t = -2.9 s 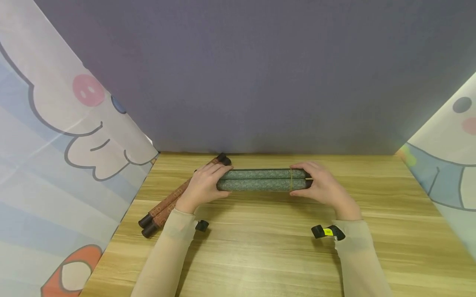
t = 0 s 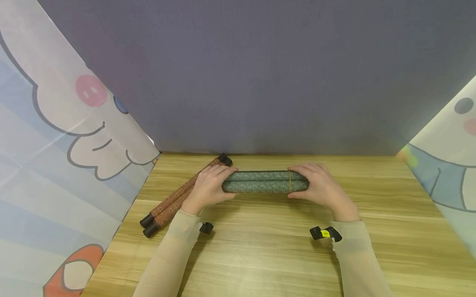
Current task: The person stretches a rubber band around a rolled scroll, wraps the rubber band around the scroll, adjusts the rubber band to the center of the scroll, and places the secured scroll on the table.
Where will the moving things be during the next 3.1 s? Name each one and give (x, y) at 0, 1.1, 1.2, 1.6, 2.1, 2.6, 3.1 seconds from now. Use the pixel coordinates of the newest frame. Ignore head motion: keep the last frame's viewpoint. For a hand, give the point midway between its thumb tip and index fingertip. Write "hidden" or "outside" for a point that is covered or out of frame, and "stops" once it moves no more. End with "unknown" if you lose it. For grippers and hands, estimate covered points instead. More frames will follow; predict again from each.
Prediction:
right hand: (291, 184) (287, 187) (284, 187) (272, 192) (281, 189) (289, 185) (288, 187)

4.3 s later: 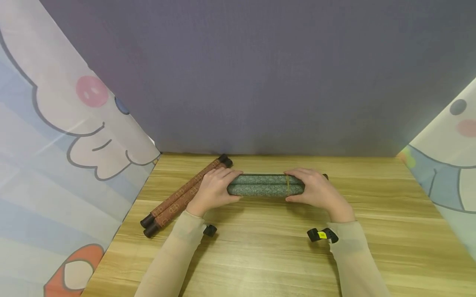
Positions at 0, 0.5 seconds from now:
right hand: (287, 188) (272, 194)

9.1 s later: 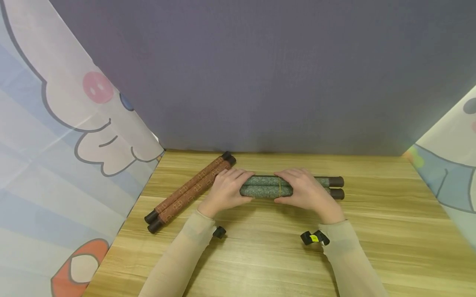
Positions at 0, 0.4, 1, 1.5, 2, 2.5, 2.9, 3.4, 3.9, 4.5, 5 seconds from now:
green patterned rolled scroll: (280, 187) (283, 189) (279, 188) (277, 186) (276, 185) (276, 192) (271, 201) (267, 207) stops
yellow rubber band: (280, 187) (278, 189) (276, 188) (273, 186) (273, 185) (272, 192) (268, 201) (265, 206) stops
left hand: (255, 189) (255, 191) (254, 189) (252, 188) (252, 189) (251, 195) (247, 204) (245, 210) stops
right hand: (275, 191) (270, 193) (276, 191) (282, 189) (290, 188) (297, 197) (303, 208) (305, 214) (308, 212) (326, 181) (323, 187)

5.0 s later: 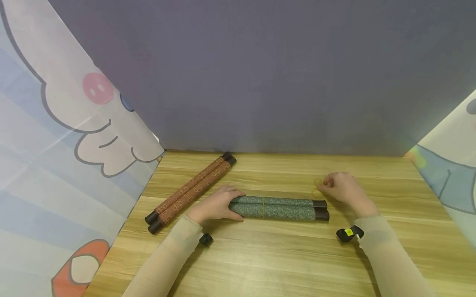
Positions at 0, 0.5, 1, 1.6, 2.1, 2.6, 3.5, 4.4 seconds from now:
yellow rubber band: (318, 186) (319, 187) (324, 175) (289, 173) (284, 183) (278, 187) (270, 190) (277, 184)
left hand: (244, 211) (244, 211) (244, 208) (261, 177) (278, 189) (272, 197) (261, 187) (265, 190)
right hand: (324, 188) (330, 189) (330, 175) (296, 177) (286, 180) (285, 184) (286, 194) (290, 182)

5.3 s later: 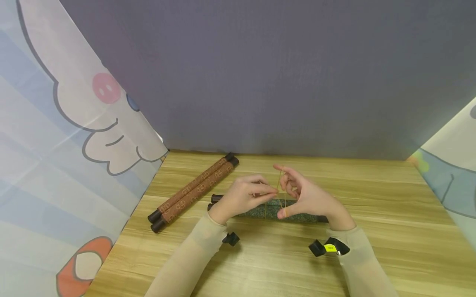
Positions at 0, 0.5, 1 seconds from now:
yellow rubber band: (281, 191) (285, 194) (291, 191)

